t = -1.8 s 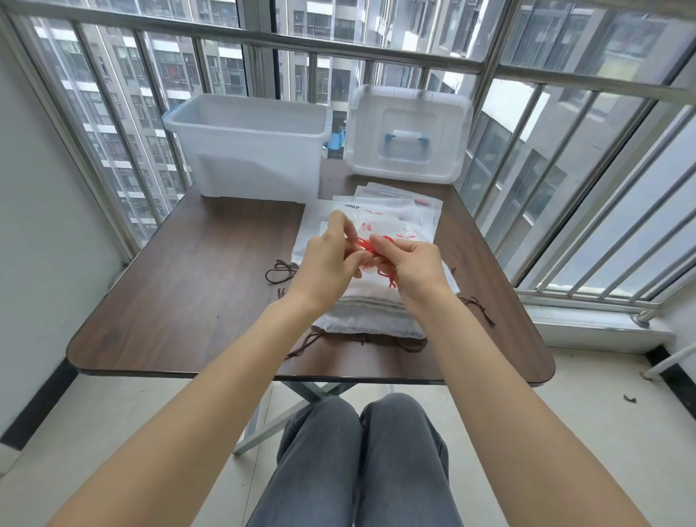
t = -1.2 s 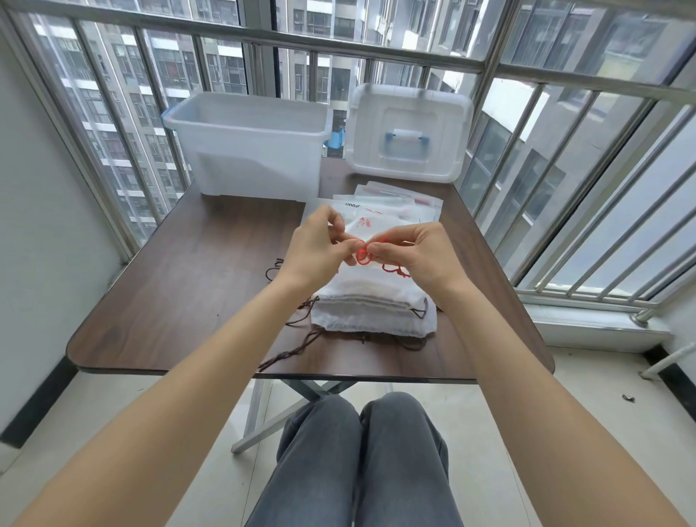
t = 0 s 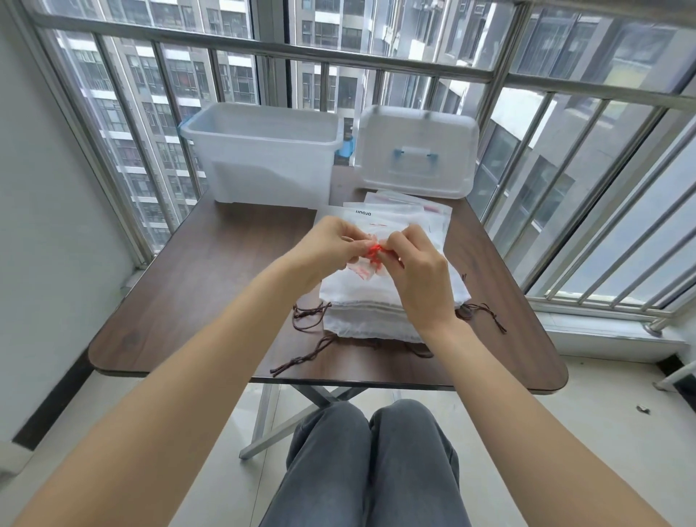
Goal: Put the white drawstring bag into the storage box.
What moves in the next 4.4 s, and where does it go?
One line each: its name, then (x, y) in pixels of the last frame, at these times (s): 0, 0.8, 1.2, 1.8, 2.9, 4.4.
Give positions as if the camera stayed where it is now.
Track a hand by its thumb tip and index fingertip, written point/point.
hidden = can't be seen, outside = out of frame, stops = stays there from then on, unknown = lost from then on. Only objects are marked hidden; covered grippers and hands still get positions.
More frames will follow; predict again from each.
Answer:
white bag with red drawstring and red print: (374, 241) (378, 242) (376, 240) (389, 239) (371, 146) (289, 132)
left hand: (375, 242)/(376, 254) (324, 250)/(334, 251) (329, 237)/(329, 244) (339, 205)/(343, 226) (348, 135)/(315, 128) (268, 97)/(273, 102)
right hand: (381, 242)/(391, 255) (397, 252)/(402, 264) (404, 250)/(409, 262) (441, 228)/(434, 240) (400, 176)/(401, 164) (312, 108)/(303, 107)

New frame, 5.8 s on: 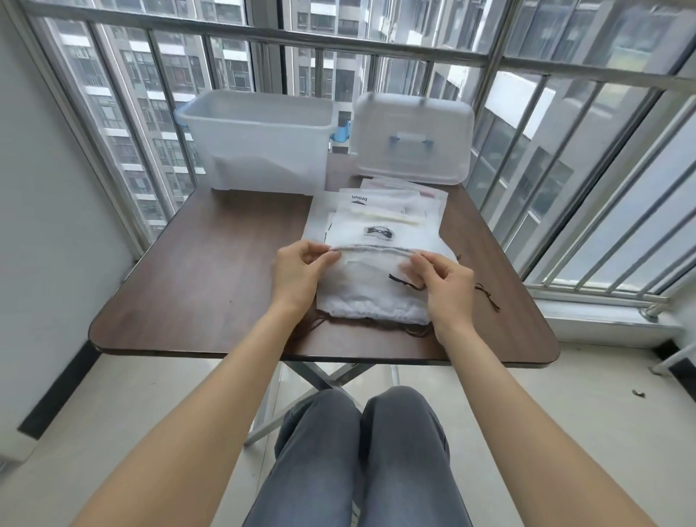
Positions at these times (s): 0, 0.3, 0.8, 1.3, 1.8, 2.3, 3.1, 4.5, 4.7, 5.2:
white printed bag with brown drawstring: (377, 235) (378, 236) (375, 230) (372, 237) (371, 237) (372, 239) (377, 225) (357, 225) (356, 228) (361, 223)
left hand: (339, 253)/(335, 253) (337, 260)/(333, 264) (290, 229)/(296, 240) (338, 262)/(318, 265) (328, 255)/(306, 263) (332, 252)/(316, 277) (347, 216)/(360, 222) (332, 249)/(353, 228) (326, 242)/(326, 242) (352, 230)/(342, 249)
right hand: (410, 257)/(408, 253) (426, 248)/(415, 253) (446, 244)/(438, 247) (387, 257)/(385, 256) (402, 272)/(418, 281) (391, 259)/(399, 279) (362, 245)/(355, 245) (372, 259)/(376, 271) (375, 256)/(379, 268) (371, 243)/(372, 251)

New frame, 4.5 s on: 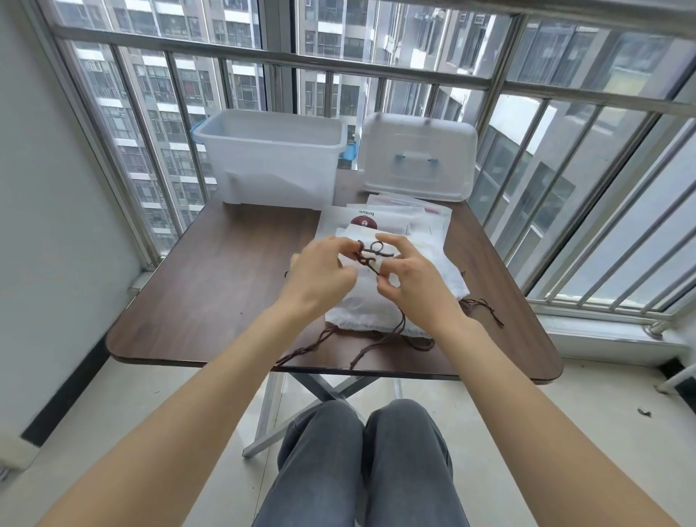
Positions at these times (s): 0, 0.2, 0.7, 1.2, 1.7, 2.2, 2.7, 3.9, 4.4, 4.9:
white printed bag with brown drawstring: (364, 240) (363, 243) (368, 238) (371, 243) (370, 241) (369, 240) (376, 252) (367, 249) stops
left hand: (342, 265)/(362, 245) (336, 257)/(336, 257) (362, 247)/(352, 265) (313, 245)/(315, 259) (309, 248)/(310, 263) (349, 232)/(352, 252) (358, 223)/(373, 235) (369, 252)/(384, 243) (372, 265)/(355, 246) (365, 255)/(352, 248)
right hand: (379, 275)/(384, 286) (382, 272)/(387, 283) (379, 259)/(380, 267) (413, 251)/(415, 260) (415, 253)/(417, 264) (393, 245)/(391, 248) (408, 234)/(407, 234) (375, 256)/(365, 256) (375, 248)/(369, 258) (376, 244)/(371, 251)

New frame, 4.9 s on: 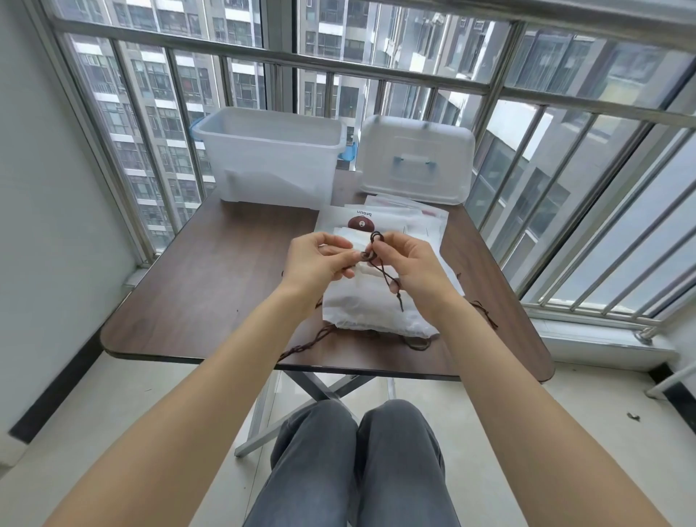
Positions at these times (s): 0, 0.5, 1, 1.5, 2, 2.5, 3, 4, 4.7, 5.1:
white printed bag with brown drawstring: (362, 248) (364, 252) (360, 254) (363, 253) (364, 256) (362, 257) (367, 253) (387, 191) (276, 100) (273, 143)
left hand: (362, 254)/(349, 247) (352, 241)/(355, 232) (351, 234)/(372, 235) (350, 243)/(357, 250) (312, 250)/(324, 247) (307, 256)/(319, 250) (331, 244)/(332, 249) (359, 180)/(357, 154) (247, 86)/(224, 51) (235, 126)/(229, 132)
right hand: (374, 244)/(368, 251) (367, 252)/(366, 248) (374, 240)/(380, 246) (370, 242)/(369, 242) (395, 244)/(396, 249) (397, 246)/(401, 247) (405, 237)/(406, 237) (422, 194)/(405, 215) (311, 109)/(322, 95) (314, 139)/(308, 146)

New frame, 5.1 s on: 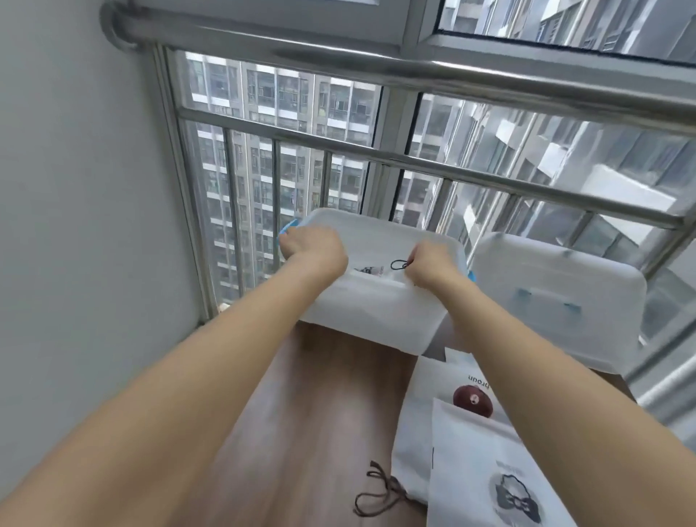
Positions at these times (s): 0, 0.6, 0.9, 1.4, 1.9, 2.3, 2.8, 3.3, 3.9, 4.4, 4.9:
white printed bag with brown drawstring: (370, 272) (397, 288) (397, 288) hidden hidden hidden hidden hidden hidden hidden hidden
white printed bag with brown drawstring: (500, 484) (500, 484) (500, 484) (490, 490) (489, 450) (481, 423) (472, 431) (469, 423) (478, 442) (471, 428) (467, 425)
left hand: (328, 248)/(319, 251) (395, 246)/(395, 249) (453, 341)/(460, 336) outside outside/(450, 511) (453, 509)/outside (416, 483)/outside (386, 467)/(408, 499) (453, 504)/outside outside (438, 500)/(409, 526)
right hand: (421, 270)/(412, 276) (429, 270)/(416, 257) (536, 393)/(504, 363) outside outside outside outside outside outside outside outside

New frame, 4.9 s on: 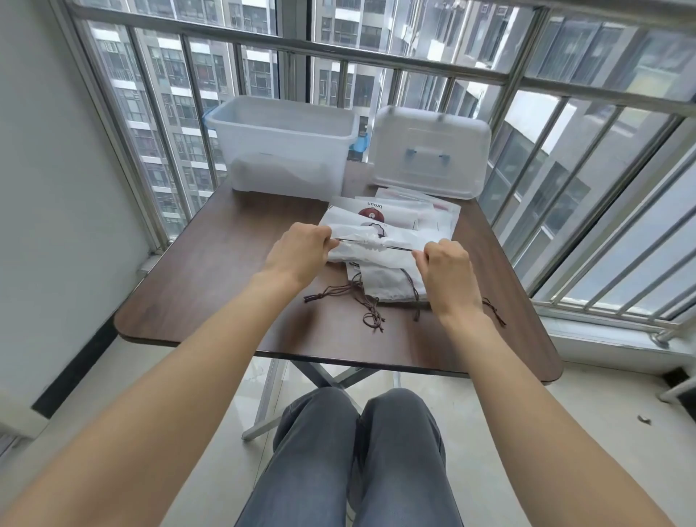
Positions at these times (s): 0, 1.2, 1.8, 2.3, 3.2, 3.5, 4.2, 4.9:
white printed bag with brown drawstring: (371, 237) (361, 239) (338, 232) (339, 240) (351, 230) (363, 240) (366, 243) (363, 250)
left hand: (334, 236)/(318, 249) (351, 220)/(371, 227) (369, 230)/(384, 240) (370, 230)/(386, 235) (338, 250)/(325, 243) (364, 223)/(356, 248) (313, 208)/(310, 225) (345, 225)/(366, 226)
right hand: (418, 264)/(427, 277) (378, 233)/(369, 236) (372, 257)/(371, 261) (368, 258)/(370, 263) (384, 242)/(383, 246) (387, 240)/(388, 246) (423, 246)/(411, 249) (394, 224)/(385, 219)

